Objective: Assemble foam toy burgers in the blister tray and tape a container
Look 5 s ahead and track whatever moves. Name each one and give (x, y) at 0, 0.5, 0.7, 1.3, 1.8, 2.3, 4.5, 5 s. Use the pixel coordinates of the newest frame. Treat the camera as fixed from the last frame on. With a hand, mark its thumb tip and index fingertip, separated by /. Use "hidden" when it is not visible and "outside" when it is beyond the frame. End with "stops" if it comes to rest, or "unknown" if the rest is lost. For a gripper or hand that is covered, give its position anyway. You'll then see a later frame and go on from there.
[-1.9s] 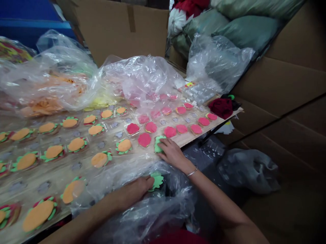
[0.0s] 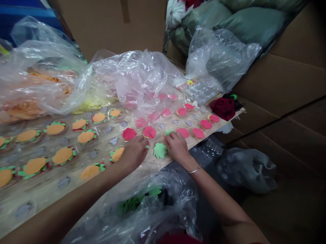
green foam lettuce piece: (160, 150) (157, 150) (156, 150) (131, 134) stops
green foam lettuce piece: hidden hidden (158, 152) (162, 156) (163, 155) (149, 154) (151, 132) (151, 132)
green foam lettuce piece: hidden hidden hidden hidden hidden hidden (177, 152) (180, 130)
clear plastic bag: (140, 210) (140, 210) (140, 210) (140, 210) (140, 210) (140, 210) (153, 202) (153, 198)
left hand: (147, 150)/(149, 148) (156, 158)/(160, 153) (151, 150)/(154, 148) (131, 131)/(131, 131) (136, 137)/(136, 137) (147, 148)/(147, 146) (148, 196)/(156, 192) (149, 201)/(154, 205)
right hand: (165, 142)/(165, 140) (158, 154)/(160, 155) (162, 152)/(160, 148) (160, 159)/(161, 155) (163, 157)/(163, 157) (152, 147)/(151, 146) (184, 153)/(178, 149) (183, 130)/(181, 126)

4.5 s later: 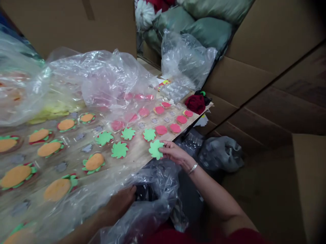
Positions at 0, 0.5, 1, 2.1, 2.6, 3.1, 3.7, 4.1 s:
green foam lettuce piece: (156, 149) (159, 128) (160, 129) (163, 130) stops
green foam lettuce piece: hidden hidden hidden hidden hidden hidden (124, 186) (119, 194)
clear plastic bag: (138, 203) (138, 200) (135, 205) hidden (127, 216) (119, 230) (110, 236) (110, 236)
left hand: (130, 199)/(139, 193) (133, 203)/(139, 206) (137, 198)/(139, 201) unknown
right hand: (160, 149)/(156, 146) (161, 128)/(159, 124) (161, 133)/(160, 132) (177, 126)/(175, 124) (145, 193)/(139, 198) (139, 199)/(131, 200) (127, 185)/(127, 181) (120, 200)/(114, 191)

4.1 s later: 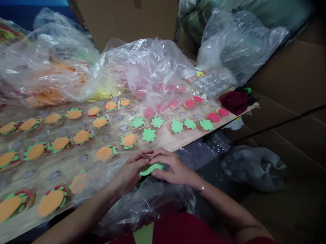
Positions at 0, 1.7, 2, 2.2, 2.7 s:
green foam lettuce piece: (152, 169) (216, 118) stops
left hand: (153, 159)/(152, 152) (138, 182)/(143, 179) (134, 179)/(135, 172) (134, 178)/(135, 177) (134, 181)/(135, 179)
right hand: (153, 174)/(148, 165) (158, 181)/(154, 184) (151, 205)/(151, 210) (142, 194)/(144, 197) (132, 186)/(129, 185)

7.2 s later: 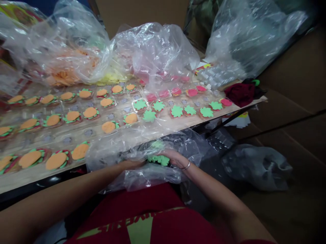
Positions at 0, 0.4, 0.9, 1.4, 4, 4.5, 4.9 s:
bunch of green foam lettuce pieces: (159, 159) (159, 159) (157, 159) (156, 160) hidden (123, 73) (129, 77)
clear plastic bag: (148, 159) (148, 158) (145, 160) (144, 158) hidden hidden (136, 154)
left hand: (145, 158)/(147, 155) (142, 163)/(145, 157) (154, 150)/(155, 150) (146, 160)/(153, 166) unknown

